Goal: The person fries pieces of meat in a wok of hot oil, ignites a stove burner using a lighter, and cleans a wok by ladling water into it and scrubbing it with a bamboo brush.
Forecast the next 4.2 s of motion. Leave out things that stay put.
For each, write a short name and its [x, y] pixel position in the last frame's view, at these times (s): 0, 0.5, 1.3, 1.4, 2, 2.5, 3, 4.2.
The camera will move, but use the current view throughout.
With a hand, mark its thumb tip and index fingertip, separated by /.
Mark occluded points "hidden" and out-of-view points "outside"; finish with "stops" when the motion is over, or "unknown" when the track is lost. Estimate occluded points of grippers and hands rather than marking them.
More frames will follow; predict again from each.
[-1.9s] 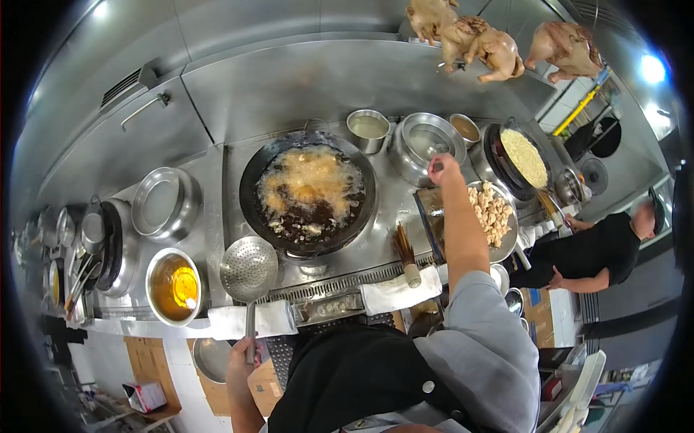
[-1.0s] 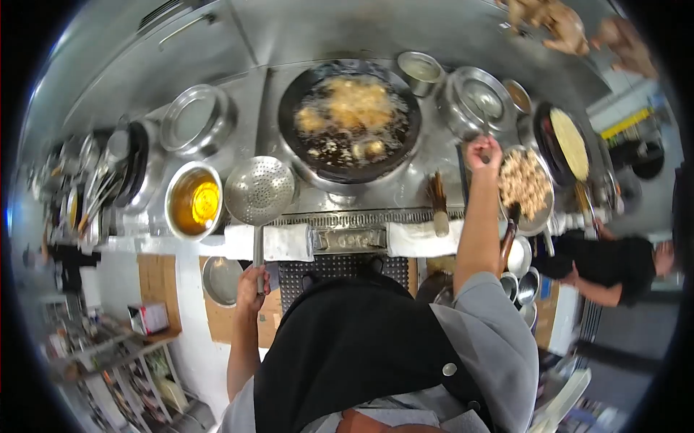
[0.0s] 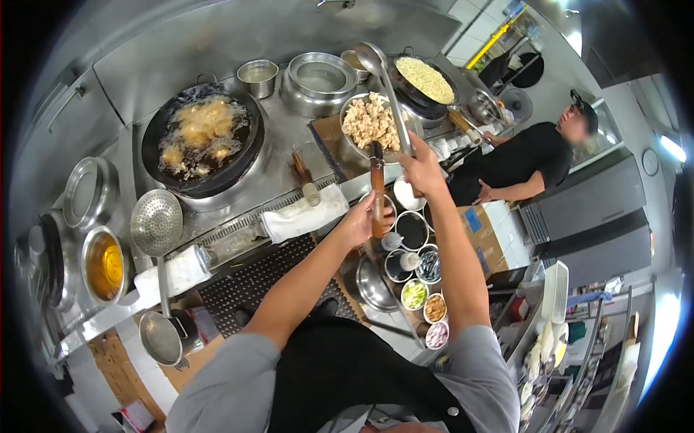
long steel ladle: [393, 103] [421, 121] [199, 128] [202, 127] [199, 147] [226, 143] [193, 151] [156, 79]
mesh strainer with wooden handle: [375, 143] [321, 133] [157, 112] [157, 109] [134, 111] [142, 131] [141, 133] [74, 126]
batch of meat pieces: [372, 122] [321, 107] [173, 103] [175, 102] [171, 139] [171, 139] [155, 137] [163, 140]
left hand: [373, 190]/[385, 199] [312, 198]/[311, 196] [147, 168]/[144, 171] [143, 169]/[141, 171] [115, 184]/[116, 184] [138, 195]/[137, 197] [137, 199]/[137, 202] [82, 165]/[81, 165]
right hand: [399, 155]/[406, 133] [417, 168]/[423, 151] [197, 160]/[199, 160] [198, 161]/[200, 159] [218, 190]/[225, 162] [224, 178]/[235, 164] [204, 181]/[207, 174] [172, 127]/[176, 106]

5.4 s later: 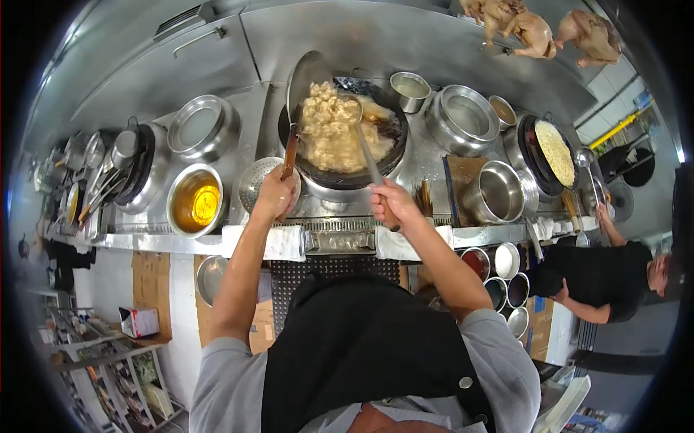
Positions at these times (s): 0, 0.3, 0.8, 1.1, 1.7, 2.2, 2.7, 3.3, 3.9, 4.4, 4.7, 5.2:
long steel ladle: [367, 152] [375, 145] [352, 167] [357, 159] [371, 116] [352, 158] [346, 142] [344, 178] [266, 133] [354, 140] [456, 177] [502, 139]
mesh strainer with wooden handle: [298, 110] [295, 101] [273, 106] [283, 110] [246, 88] [304, 109] [304, 93] [281, 98] [218, 43] [262, 69] [399, 106] [426, 175]
batch of meat pieces: [330, 121] [324, 121] [322, 129] [322, 129] [322, 129] [329, 128] [319, 116] [340, 131] stops
left hand: [296, 175]/[293, 179] [280, 174]/[277, 177] [241, 184]/[242, 184] [254, 178]/[254, 181] [223, 156]/[226, 158] [284, 162]/[283, 163] [259, 154]/[260, 153] [244, 168]/[245, 169] [207, 148]/[208, 155] [239, 167]/[242, 165] [357, 178]/[357, 176] [392, 246]/[391, 245]
right hand: [373, 181]/[376, 182] [388, 195]/[389, 173] [355, 233]/[369, 207] [345, 222]/[365, 198] [364, 170]/[380, 150] [343, 170]/[346, 171] [345, 184]/[352, 172] [355, 237]/[369, 210] [268, 153]/[272, 154] [347, 196]/[354, 179] [429, 218]/[451, 206] [500, 160]/[499, 160]

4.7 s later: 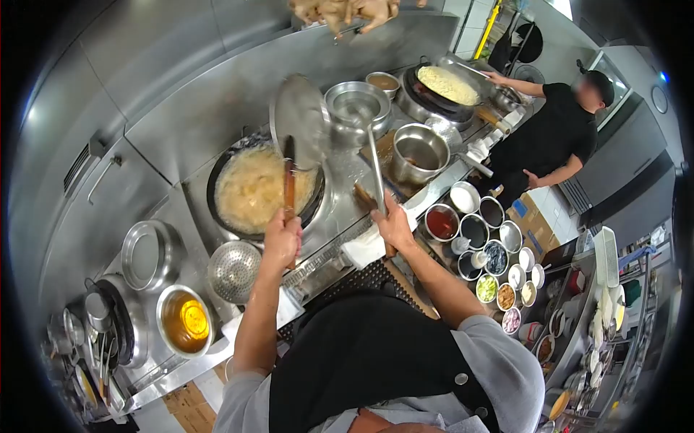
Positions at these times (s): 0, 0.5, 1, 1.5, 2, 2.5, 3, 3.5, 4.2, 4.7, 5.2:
perforated steel skimmer: [234, 283] [234, 283] [234, 283] [234, 283] [234, 283] [234, 283] [239, 280] [188, 245] [195, 194] [227, 202] [218, 182]
long steel ladle: [375, 165] [391, 110] [365, 120] [393, 140] [406, 218] [380, 203] [303, 205] [341, 176] [318, 171] [301, 202] [291, 190]
mesh strainer with wooden handle: [295, 139] [350, 180] [323, 181] [264, 175] [401, 155] [431, 153] stops
left hand: [298, 219]/[297, 218] [361, 253]/[360, 252] [368, 271]/[364, 266] [304, 272]/[303, 266] [417, 229]/[414, 226] [431, 223]/[425, 215] [263, 340]/[253, 339] [211, 301]/[204, 298] [209, 260]/[195, 251] [246, 249]/[235, 243] [233, 243]/[222, 231]
right hand: [375, 210]/[386, 190] [403, 125]/[402, 125] [373, 119]/[375, 124] [399, 157]/[399, 156] [412, 235]/[414, 213] [417, 262]/[416, 236] [344, 245]/[333, 220] [358, 241]/[360, 214] [327, 208]/[330, 186] [303, 230]/[302, 221] [309, 218]/[304, 204]

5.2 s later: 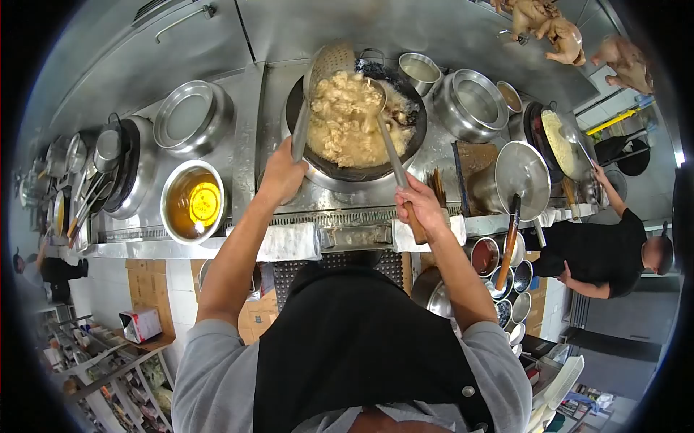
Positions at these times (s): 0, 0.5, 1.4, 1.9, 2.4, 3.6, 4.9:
perforated steel skimmer: [316, 87] [294, 81] [279, 199] stops
long steel ladle: [388, 143] [402, 155] [455, 208] [450, 219] stops
left hand: [303, 161]/[296, 141] [274, 168]/[265, 144] [298, 324]/[291, 321] [312, 378]/[304, 366] [271, 384]/[270, 376] [248, 390]/[252, 380] unknown
right hand: [399, 187]/[398, 168] [403, 231]/[416, 200] [453, 251]/[466, 233] [419, 282]/[421, 264] [372, 330]/[375, 315] [390, 348]/[391, 352] [384, 340]/[385, 341]

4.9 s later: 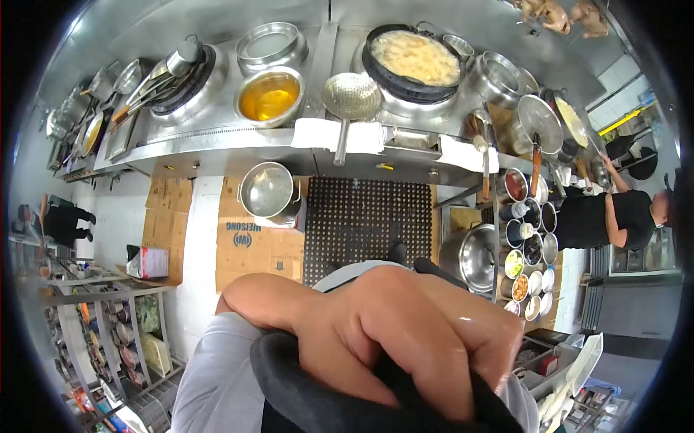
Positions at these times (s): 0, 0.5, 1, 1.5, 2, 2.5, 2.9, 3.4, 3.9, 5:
long steel ladle: [486, 157] [486, 157] [486, 157] [486, 157] [481, 156] [498, 130] [511, 87] [513, 69] [502, 78] [297, 32]
left hand: outside/[459, 425] [518, 271]/[508, 266] [290, 321]/[286, 308] [372, 186]/[367, 174] [464, 108]/[467, 107] [418, 104]/[422, 100] [417, 99]/[414, 92] [351, 252]/[345, 256] [347, 229]/[345, 232] [294, 250]/[298, 254]
right hand: [425, 263]/[426, 265] [437, 260]/[439, 260] [440, 171]/[430, 170] [443, 170]/[437, 171] [506, 194]/[493, 199] [483, 153]/[484, 152] [509, 85]/[509, 88] [519, 61]/[520, 64] [508, 70]/[509, 71] [303, 35]/[306, 29]

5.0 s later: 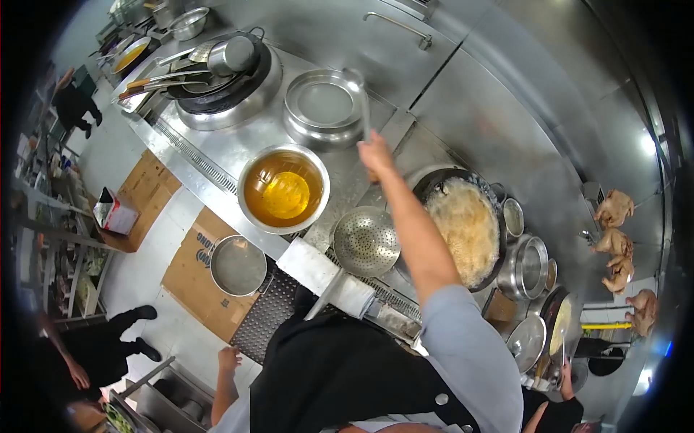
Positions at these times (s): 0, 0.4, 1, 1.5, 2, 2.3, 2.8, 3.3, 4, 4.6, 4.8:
long steel ladle: [365, 110] [334, 131] [461, 159] [485, 323] hidden hidden hidden hidden hidden hidden hidden
left hand: [235, 344]/[237, 348] [237, 352]/[239, 354] [305, 318]/[312, 320] [259, 398]/[257, 399] [268, 413]/[266, 412] outside outside unknown
right hand: [363, 139]/[372, 130] [341, 140]/[337, 144] [451, 187]/[458, 175] [471, 339]/[478, 332] [437, 344]/[445, 333] [309, 379]/[308, 365] [240, 415]/[240, 408] outside outside outside outside

